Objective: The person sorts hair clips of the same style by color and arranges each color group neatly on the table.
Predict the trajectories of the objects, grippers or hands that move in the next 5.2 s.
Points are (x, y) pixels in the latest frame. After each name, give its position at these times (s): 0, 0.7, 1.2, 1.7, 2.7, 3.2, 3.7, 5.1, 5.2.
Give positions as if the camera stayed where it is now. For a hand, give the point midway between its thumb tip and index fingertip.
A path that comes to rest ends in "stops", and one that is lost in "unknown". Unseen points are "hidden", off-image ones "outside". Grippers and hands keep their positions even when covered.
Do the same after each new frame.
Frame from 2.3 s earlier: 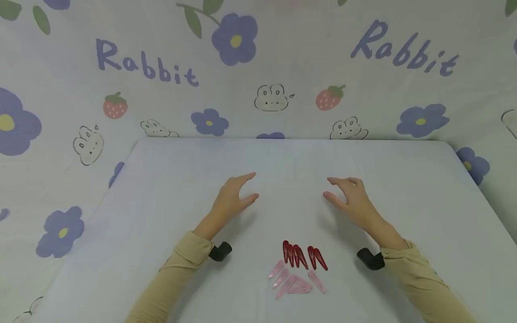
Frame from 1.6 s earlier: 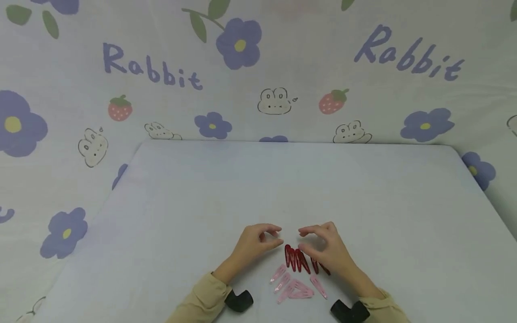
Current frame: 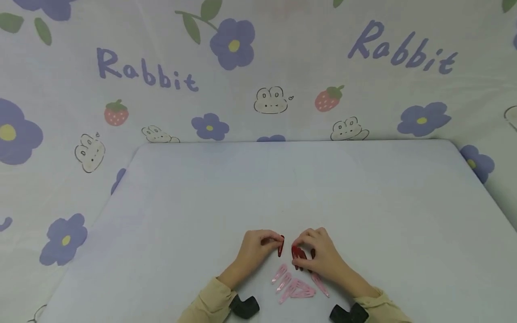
red hair clip: (281, 246) (237, 195) (219, 177) (238, 174) (245, 169) stops
red hair clip: (295, 255) (293, 256) (293, 257) (292, 257) (294, 255) (294, 254) (292, 252) (269, 169) (266, 168)
left hand: (285, 234) (244, 189) (230, 172) (245, 171) (251, 170) stops
right hand: (294, 245) (293, 247) (293, 248) (293, 248) (295, 248) (295, 246) (296, 242) (273, 168) (272, 167)

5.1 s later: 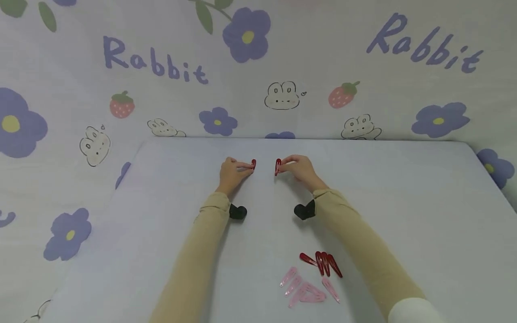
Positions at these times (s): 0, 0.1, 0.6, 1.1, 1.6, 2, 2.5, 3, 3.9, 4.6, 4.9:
red hair clip: (308, 259) (308, 259) (308, 259) (308, 259) (308, 259) (308, 259) (308, 259) (309, 256) (314, 246) (317, 244) (315, 237)
right hand: (282, 166) (281, 165) (277, 165) (278, 162) (286, 167) (308, 193) (313, 235) (310, 244) (313, 234) (315, 234) (314, 227)

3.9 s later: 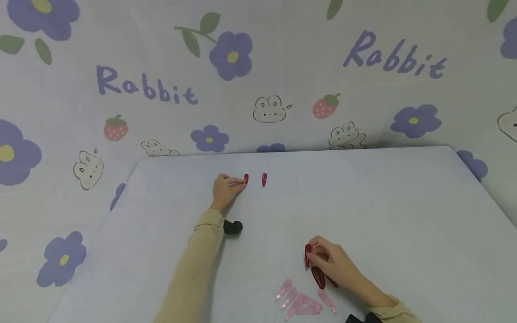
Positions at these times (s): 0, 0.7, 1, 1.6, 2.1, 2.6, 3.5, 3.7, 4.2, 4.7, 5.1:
red hair clip: (308, 256) (312, 254) (310, 246) (303, 207) (291, 192) (284, 177) (279, 178) stops
right hand: (307, 243) (309, 243) (308, 237) (302, 201) (295, 187) (287, 175) (281, 176) stops

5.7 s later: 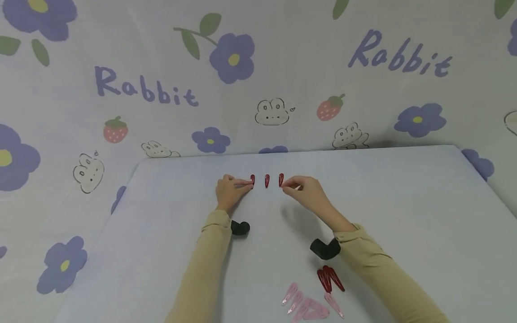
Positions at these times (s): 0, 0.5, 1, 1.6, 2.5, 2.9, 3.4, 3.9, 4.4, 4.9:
red hair clip: (336, 279) (336, 279) (336, 279) (336, 274) (339, 254) (336, 231) (315, 201) (304, 182) (294, 178) (295, 179)
right hand: (285, 186) (303, 219) (325, 260) (328, 257) (332, 240) (328, 223) (312, 195) (305, 179) (296, 175) (296, 176)

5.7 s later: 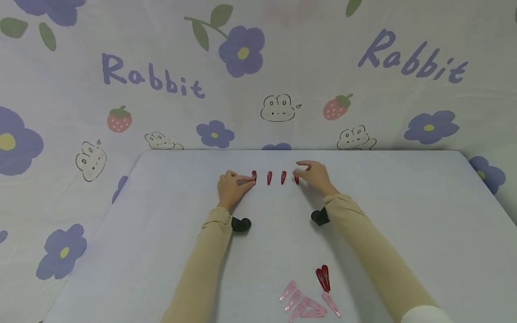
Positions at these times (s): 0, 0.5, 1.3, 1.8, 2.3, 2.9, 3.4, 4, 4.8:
red hair clip: (326, 276) (326, 276) (326, 276) (326, 276) (325, 275) (329, 265) (331, 263) (333, 258) (321, 198)
right hand: (297, 167) (295, 168) (334, 207) (327, 247) (322, 264) (323, 254) (327, 251) (327, 245) (321, 195)

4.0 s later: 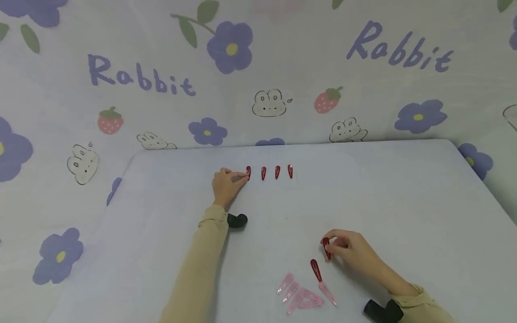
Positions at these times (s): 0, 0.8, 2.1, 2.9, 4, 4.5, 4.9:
red hair clip: (327, 249) (315, 191) (303, 170) stops
right hand: (322, 236) (315, 188) (305, 168) (306, 170) (325, 224) (318, 252) (316, 255)

